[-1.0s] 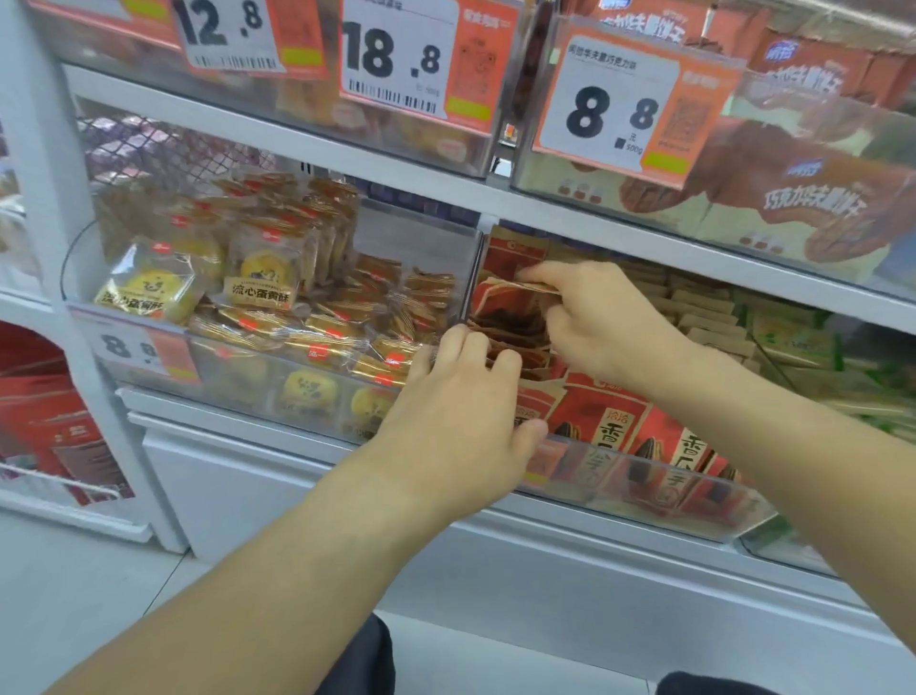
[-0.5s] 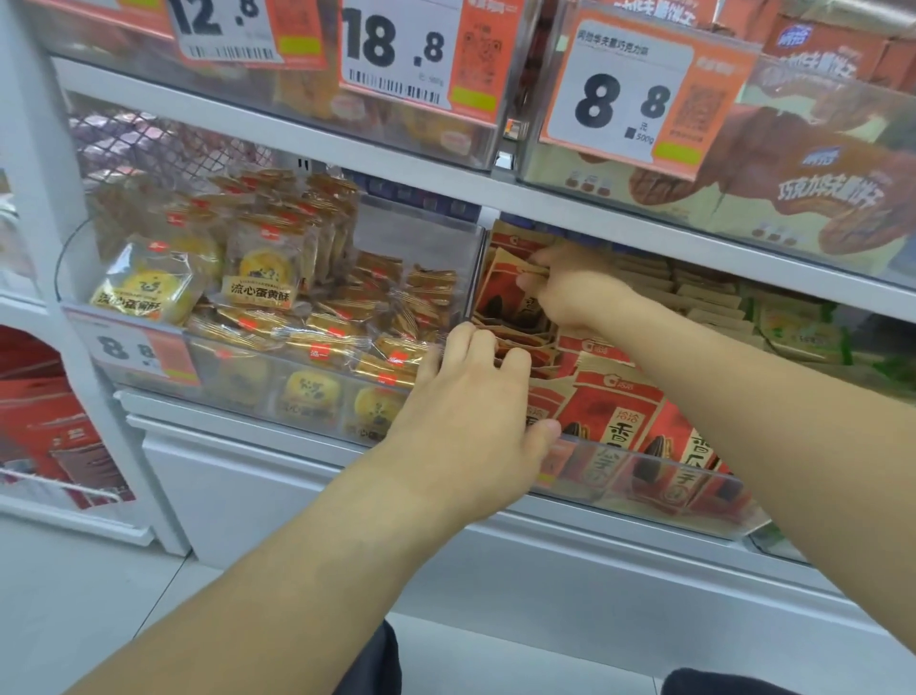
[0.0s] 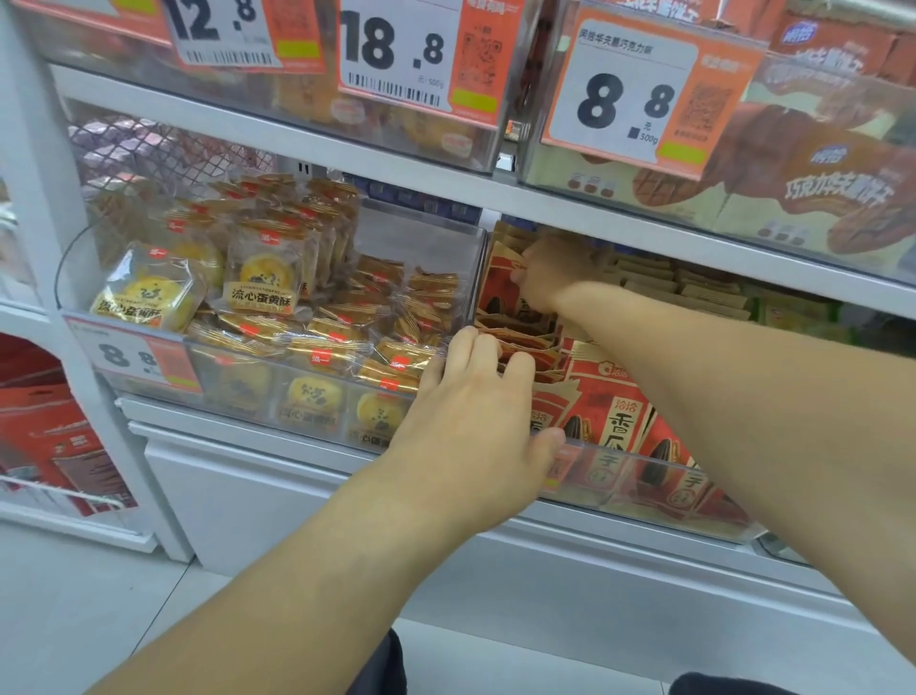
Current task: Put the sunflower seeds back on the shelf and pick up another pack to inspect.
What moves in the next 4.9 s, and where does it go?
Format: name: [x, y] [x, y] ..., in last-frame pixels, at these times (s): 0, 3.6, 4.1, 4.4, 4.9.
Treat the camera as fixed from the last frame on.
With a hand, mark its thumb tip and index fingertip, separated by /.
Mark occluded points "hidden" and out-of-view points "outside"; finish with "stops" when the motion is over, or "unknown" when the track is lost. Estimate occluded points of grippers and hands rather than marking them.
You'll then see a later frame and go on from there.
red and tan sunflower seed pack: [501, 284] [634, 284] stops
red and tan sunflower seed pack: hidden [819, 552] [668, 516] [620, 505] [817, 422]
right hand: [520, 271]/[529, 277] [845, 524]/[799, 510] unknown

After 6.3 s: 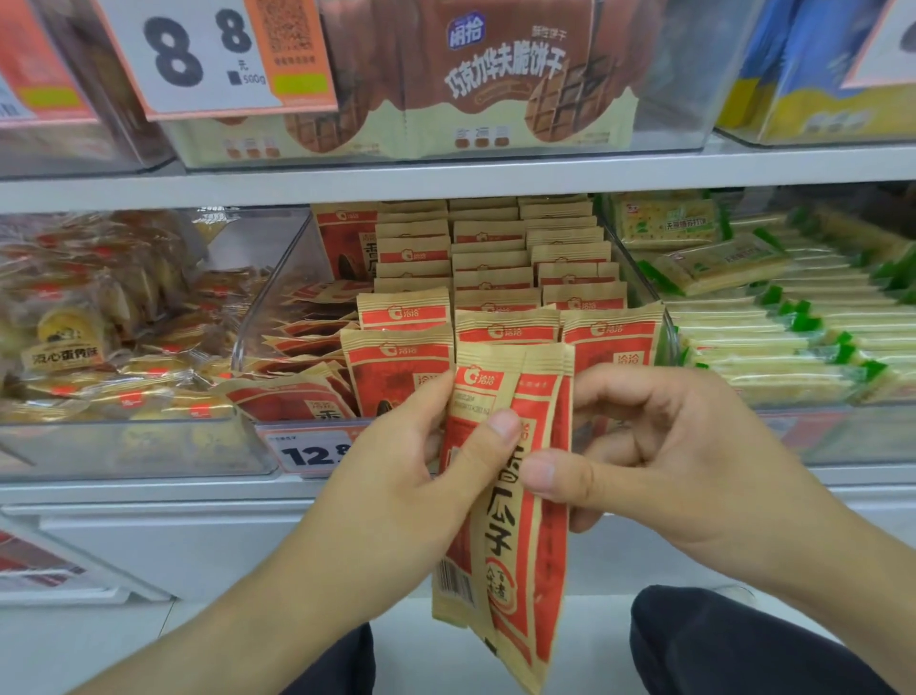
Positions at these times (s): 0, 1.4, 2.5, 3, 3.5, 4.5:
red and tan sunflower seed pack: [504, 504] [568, 451] [532, 486] [538, 484] [510, 408] [524, 433]
left hand: [526, 417]/[534, 373] [562, 560]/[501, 346] unknown
right hand: [538, 486]/[512, 426] [601, 373]/[576, 363] [551, 434]/[532, 422] [550, 455]/[529, 407] [581, 565]/[507, 395] [563, 451]/[536, 417]

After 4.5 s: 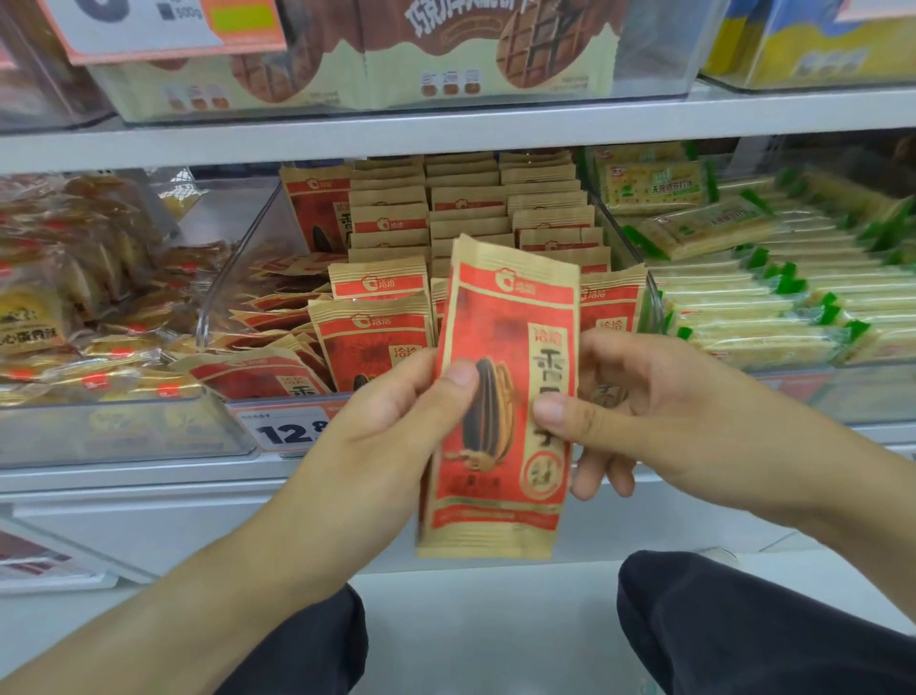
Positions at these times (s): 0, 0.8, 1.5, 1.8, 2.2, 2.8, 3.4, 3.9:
red and tan sunflower seed pack: [501, 401] [507, 472] [432, 466] [432, 465] [404, 463] [392, 492] [199, 324] [294, 245]
left hand: [488, 368]/[524, 364] [451, 367]/[480, 408] [391, 370]/[427, 384] [403, 371]/[413, 340] [394, 379]/[455, 364] [362, 379]/[352, 310] [110, 293]/[74, 241] outside/[69, 270]
right hand: [540, 417]/[516, 385] [553, 393]/[518, 393] [485, 463]/[460, 387] [445, 493]/[439, 380] [406, 496]/[425, 378] [432, 412]/[440, 335] [250, 296]/[319, 275] [333, 265]/[328, 177]

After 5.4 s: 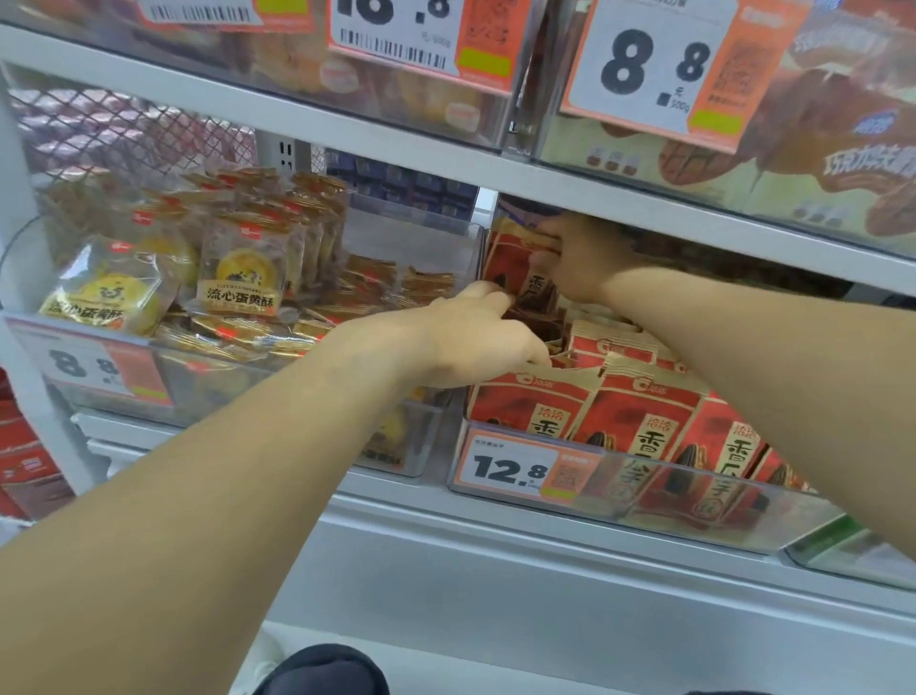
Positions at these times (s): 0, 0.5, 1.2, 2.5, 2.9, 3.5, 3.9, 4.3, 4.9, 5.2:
red and tan sunflower seed pack: [515, 267] [518, 255] [519, 264] hidden [549, 306] stops
red and tan sunflower seed pack: hidden hidden hidden outside [793, 656] [734, 580] [760, 523] [756, 609] [797, 669] [800, 678]
left hand: [546, 351]/[515, 294] [541, 311]/[534, 263] [519, 319]/[524, 280] outside [780, 498]/[730, 531] [667, 457]/[658, 495] [778, 665]/[745, 580] [719, 501]/[735, 504] [837, 548]/[731, 547] [800, 530]/[726, 539]
right hand: [527, 251]/[526, 237] [517, 289]/[500, 291] [540, 260]/[539, 252] outside [817, 516]/[785, 543] outside/[768, 638] [853, 657]/[761, 591] outside/[756, 650] [820, 630]/[730, 520] [806, 612]/[723, 526]

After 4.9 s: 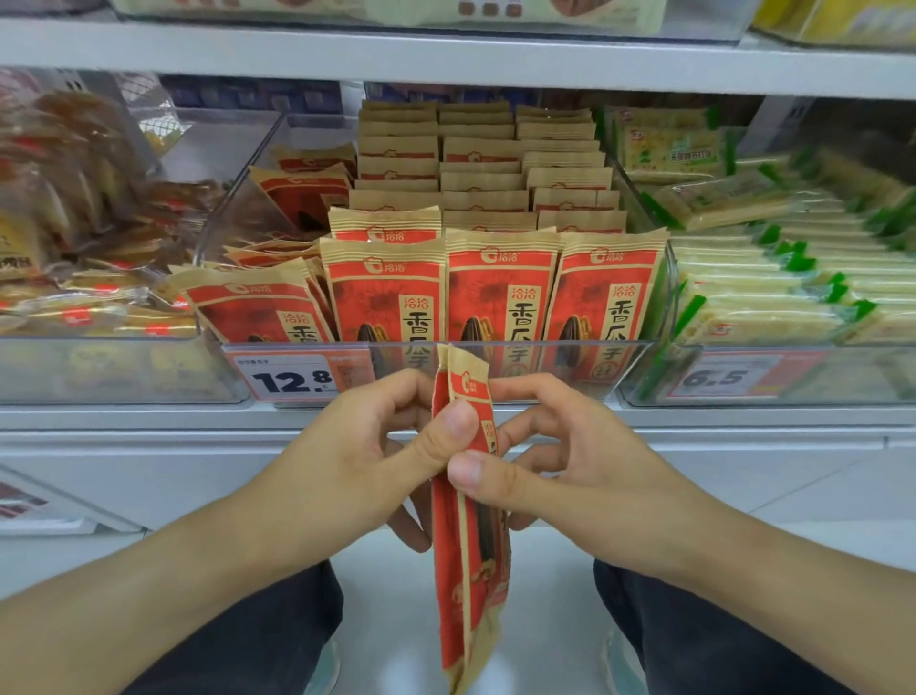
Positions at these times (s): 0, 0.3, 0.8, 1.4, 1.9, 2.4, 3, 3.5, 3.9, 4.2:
red and tan sunflower seed pack: [469, 516] [467, 523] [476, 522] [433, 497] [451, 457] [470, 432] [479, 404] [473, 394] [461, 409] [471, 459]
left hand: [481, 404]/[476, 414] [454, 393]/[472, 406] [452, 377]/[459, 447] [429, 418]/[417, 443] [469, 415]/[412, 442] [473, 525]/[464, 545] [459, 570]/[457, 523] [449, 537]/[444, 512] [449, 476]/[456, 478] [424, 513]/[437, 511]
right hand: [458, 483]/[467, 389] [443, 470]/[444, 398] [482, 436]/[446, 509] [425, 548]/[465, 509] [472, 584]/[501, 505] [499, 580]/[524, 495] [488, 563]/[511, 488] [497, 552]/[502, 479] [489, 498]/[527, 421] [499, 411]/[510, 440]

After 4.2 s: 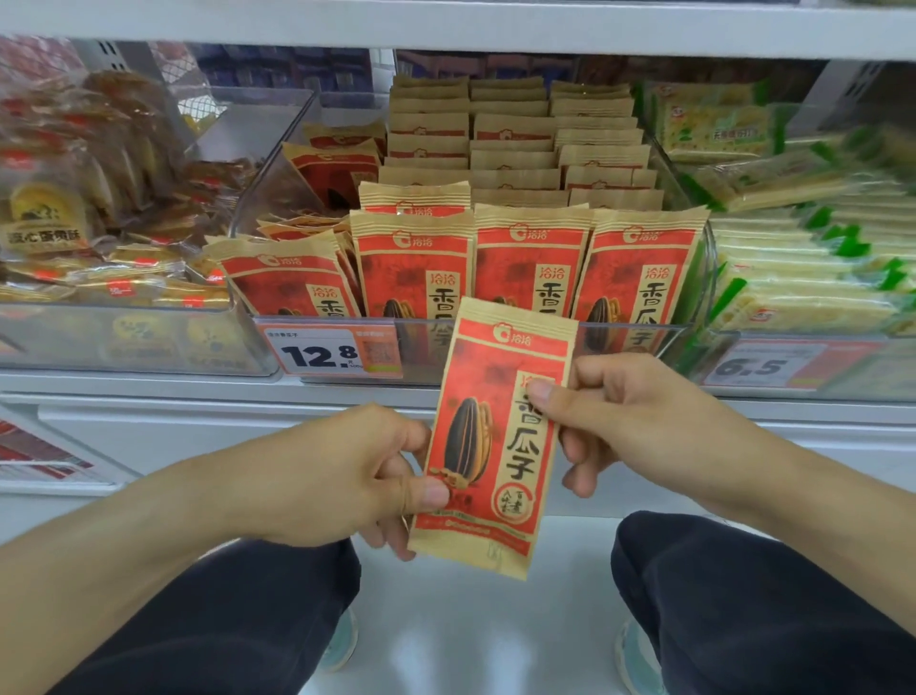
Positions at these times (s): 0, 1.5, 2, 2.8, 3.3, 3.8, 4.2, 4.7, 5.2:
red and tan sunflower seed pack: [494, 437] [477, 477] [476, 462] [490, 328] [481, 336] [484, 392] [496, 465] [496, 492] [545, 402]
left hand: [446, 487]/[459, 487] [494, 356]/[502, 300] [475, 320]/[490, 288] [523, 447]/[477, 249] [498, 488]/[519, 316] [434, 334]/[533, 402] [478, 378]/[488, 307] [494, 378]/[486, 321] [542, 504]/[505, 288]
right hand: [525, 389]/[534, 421] [510, 415]/[491, 395] [510, 426]/[506, 373] [534, 442]/[535, 404] [522, 471]/[535, 406] [534, 387]/[520, 344] [518, 431]/[499, 393] [504, 456]/[504, 433] [585, 337]/[556, 340]

